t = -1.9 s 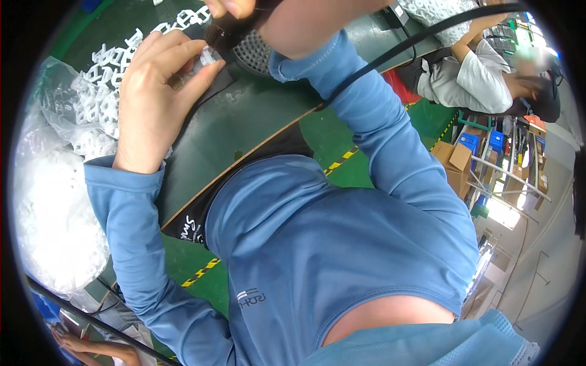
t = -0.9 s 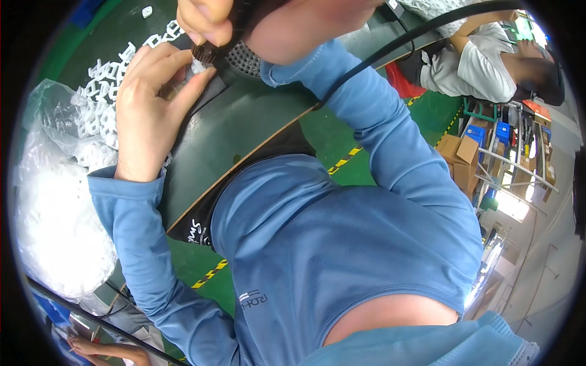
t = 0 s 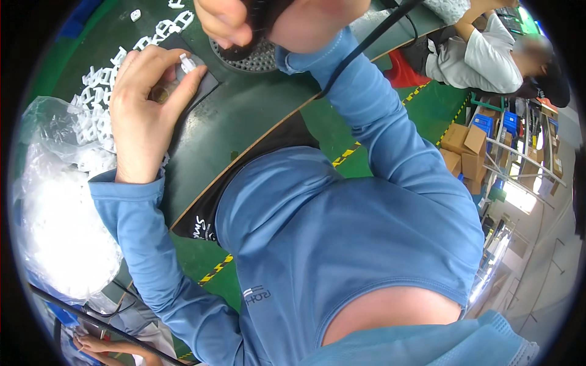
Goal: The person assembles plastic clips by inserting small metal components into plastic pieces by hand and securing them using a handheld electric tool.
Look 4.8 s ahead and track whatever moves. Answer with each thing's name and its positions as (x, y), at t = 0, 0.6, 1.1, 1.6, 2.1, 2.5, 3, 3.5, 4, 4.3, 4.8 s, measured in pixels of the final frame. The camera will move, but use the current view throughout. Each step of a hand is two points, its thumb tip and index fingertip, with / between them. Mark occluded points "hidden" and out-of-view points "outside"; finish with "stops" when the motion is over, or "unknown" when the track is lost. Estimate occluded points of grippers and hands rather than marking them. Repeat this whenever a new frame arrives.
black electric screwdriver: (256, 27) (250, 27) (143, 88) (145, 87) (140, 99) (143, 88) (149, 67) outside outside outside outside
white plastic clip with cap: (187, 64) (189, 63) (198, 57) (198, 58) (197, 61) (199, 59) (183, 50) (164, 40) (144, 38) hidden hidden
left hand: (198, 72)/(185, 57) (200, 70)/(186, 56) (205, 62)/(184, 58) (206, 61)/(170, 71) (201, 65)/(172, 70) (205, 66)/(177, 70) (207, 63)/(182, 62) (171, 56)/(171, 27) (141, 48)/(149, 21) unknown

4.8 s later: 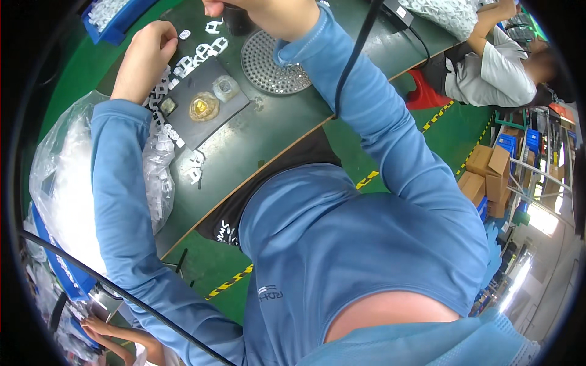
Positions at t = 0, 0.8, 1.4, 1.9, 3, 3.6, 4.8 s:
white plastic clip frame: hidden (221, 35) (130, 72) (138, 70) (128, 72) (134, 73) (148, 62)
small white plastic cap: (185, 35) hidden hidden hidden (165, 53) hidden (234, 71)
left hand: (178, 37)/(175, 32) (220, 37)/(210, 25) (137, 74)/(126, 70) (145, 73)/(132, 68) (138, 74)/(125, 70) (142, 74)/(130, 70) (153, 71)/(139, 65)
right hand: outside outside (191, 54)/(188, 48) (184, 37)/(187, 31) (164, 58)/(174, 44) (216, 58)/(211, 49) (243, 63)/(230, 60)

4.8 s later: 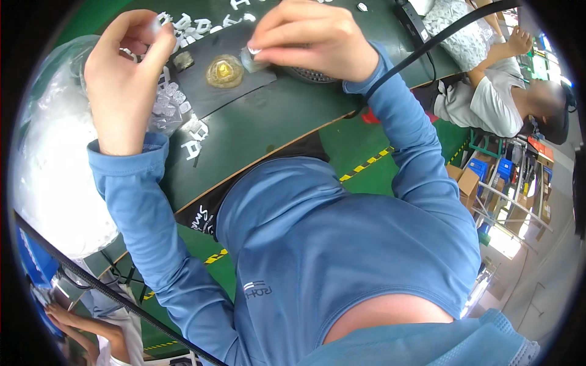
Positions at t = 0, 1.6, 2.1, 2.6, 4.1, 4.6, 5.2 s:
black electric screwdriver: hidden outside outside hidden (314, 31) (327, 55) (330, 59)
white plastic clip frame: (163, 20) (238, 75) (254, 79) (245, 61) (236, 68) stops
small white plastic cap: (254, 51) (246, 73) (251, 72) (245, 59) (237, 69) stops
left hand: (166, 30)/(151, 21) (237, 79)/(238, 65) (245, 86)/(253, 74) (176, 40)/(181, 41) (239, 77)/(234, 60) stops
right hand: (266, 45)/(255, 39) (248, 92)/(231, 67) (251, 102)/(237, 67) (253, 64)/(250, 47) unknown

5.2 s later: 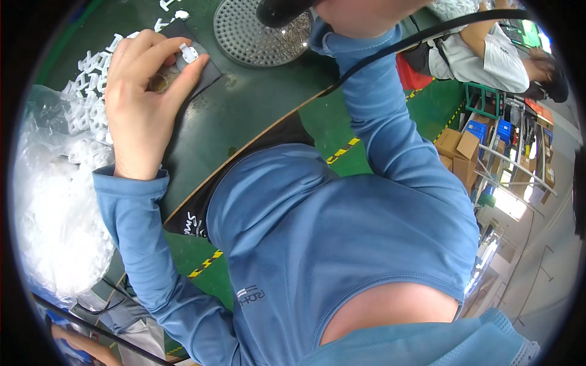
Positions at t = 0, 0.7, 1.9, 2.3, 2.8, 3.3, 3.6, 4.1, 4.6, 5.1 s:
black electric screwdriver: (284, 10) (206, 20) (206, 23) (208, 22) (286, 10) (280, 12) (282, 11) (157, 46) (152, 60) (171, 47)
small white plastic cap: (190, 55) (192, 53) (195, 50) (196, 49) (190, 54) (190, 52) (193, 52) (198, 46) hidden hidden
left hand: (197, 61)/(183, 45) (196, 61)/(182, 41) (198, 57)/(182, 42) (200, 58)/(185, 41) (195, 58)/(182, 41) (198, 61)/(185, 41) (196, 55)/(184, 40) (207, 48)/(177, 49) (205, 51)/(163, 66) (202, 53)/(158, 69)

